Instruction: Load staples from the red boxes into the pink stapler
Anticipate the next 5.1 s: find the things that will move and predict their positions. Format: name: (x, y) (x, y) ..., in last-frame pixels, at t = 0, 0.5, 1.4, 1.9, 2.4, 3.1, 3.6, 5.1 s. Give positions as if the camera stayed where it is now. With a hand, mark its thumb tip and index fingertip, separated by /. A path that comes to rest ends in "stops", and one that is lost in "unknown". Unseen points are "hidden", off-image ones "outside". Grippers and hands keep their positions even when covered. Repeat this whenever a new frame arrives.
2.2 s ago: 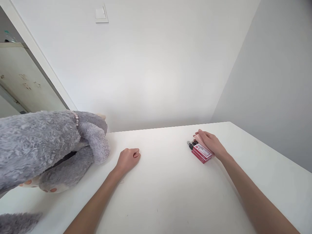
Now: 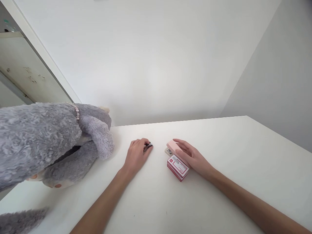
pink stapler: (176, 150) (179, 148) (181, 147) stops
black binder clips: (148, 146) (130, 141) (129, 143) stops
red and white staple box: (178, 165) (178, 165) (178, 169) (168, 152) (158, 144) (151, 140) hidden hidden
red and white staple box: (177, 170) (177, 170) (178, 175) (168, 158) (158, 148) (152, 144) (138, 149) (138, 149)
red and white staple box: (176, 174) (176, 174) (180, 179) (170, 160) (159, 150) (158, 149) (158, 149) (154, 147)
left hand: (151, 147)/(149, 146) (132, 142)/(130, 135) (179, 178)/(179, 166) (167, 160)/(165, 148) (160, 151)/(154, 138) (150, 143)/(147, 137) (147, 144)/(148, 138) (156, 149)/(151, 142)

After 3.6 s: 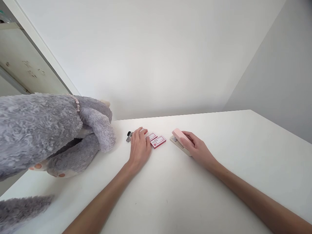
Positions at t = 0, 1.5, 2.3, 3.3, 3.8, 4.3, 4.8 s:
pink stapler: (182, 140) (182, 141) (180, 142) (175, 148) stops
red and white staple box: (158, 142) (154, 139) hidden (149, 138) stops
left hand: (147, 137)/(148, 131) (156, 142)/(151, 135) (160, 146)/(163, 140) (168, 153)/(165, 154) (169, 156)/(166, 155) stops
right hand: (182, 138)/(179, 134) (182, 138)/(179, 134) (178, 143)/(175, 138) (175, 152)/(172, 144) (175, 153)/(174, 146) stops

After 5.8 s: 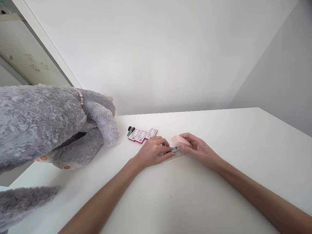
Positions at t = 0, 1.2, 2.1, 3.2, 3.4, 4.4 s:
pink stapler: (180, 145) (181, 146) (183, 139) (181, 139) stops
left hand: (174, 153)/(172, 152) (175, 155)/(174, 151) (168, 144)/(170, 145) (159, 133)/(160, 131) (159, 133)/(159, 131) (154, 134)/(157, 127)
right hand: (180, 145)/(178, 143) (182, 143)/(177, 140) (199, 125)/(188, 130) (199, 129)/(196, 126) (198, 130)/(196, 127) (197, 133)/(194, 129)

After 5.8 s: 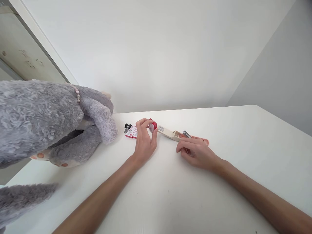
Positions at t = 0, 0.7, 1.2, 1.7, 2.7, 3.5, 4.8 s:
red and white staple box: (153, 126) (158, 134) (168, 139) (170, 136) (160, 129) (157, 129) (157, 130)
left hand: (156, 130)/(154, 122) (157, 125)/(154, 128) (165, 132)/(158, 136) (170, 141)/(166, 128) (160, 129)/(161, 135) (156, 125)/(160, 134) (157, 125)/(160, 134)
right hand: (185, 149)/(181, 154) (185, 147)/(180, 151) (175, 153)/(176, 148) (180, 141)/(180, 151) (188, 132)/(191, 149) (197, 131)/(187, 134) (192, 133)/(192, 136)

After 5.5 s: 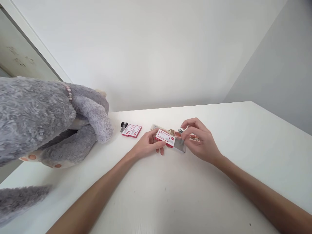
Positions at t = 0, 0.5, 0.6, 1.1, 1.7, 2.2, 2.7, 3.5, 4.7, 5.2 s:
red and white staple box: (166, 138) (166, 139) (165, 138) (162, 135) (165, 138) (166, 139) (166, 141) (135, 121) (146, 132) (148, 134)
left hand: (168, 142)/(169, 138) (168, 143)/(170, 137) (167, 141)/(169, 136) (164, 137)/(167, 132) (168, 142)/(170, 135) (169, 144)/(170, 136) (170, 147)/(172, 139) (138, 118)/(135, 119) (150, 130)/(147, 125) (153, 133)/(154, 124)
right hand: (185, 137)/(183, 142) (185, 133)/(181, 136) (186, 131)/(182, 132) (182, 134)/(181, 131) (178, 138)/(178, 135) (177, 140)/(176, 137) (174, 145)/(172, 139) (175, 145)/(172, 141) (180, 140)/(177, 140) (180, 137)/(179, 130)

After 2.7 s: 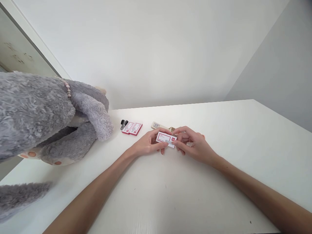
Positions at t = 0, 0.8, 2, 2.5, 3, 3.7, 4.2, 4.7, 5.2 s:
pink stapler: (171, 129) (171, 129) (171, 129) (176, 132) (174, 136) (173, 123) (175, 129) (174, 132) (172, 134)
red and white staple box: (167, 139) (135, 119) (146, 129) (148, 132) hidden hidden hidden hidden hidden
left hand: (170, 145)/(172, 137) (138, 115)/(135, 116) (150, 128)/(147, 123) (153, 131)/(154, 121) (165, 142)/(163, 133) (159, 131)/(155, 124) (164, 137)/(160, 130) (165, 140)/(161, 132) (166, 141)/(162, 133)
right hand: (174, 142)/(173, 137) (175, 142)/(172, 139) (181, 138)/(177, 138) (181, 134)/(179, 128) (175, 140)/(175, 132) (192, 116)/(187, 112) (186, 124)/(181, 126) (182, 129)/(178, 130) (179, 133)/(175, 127)

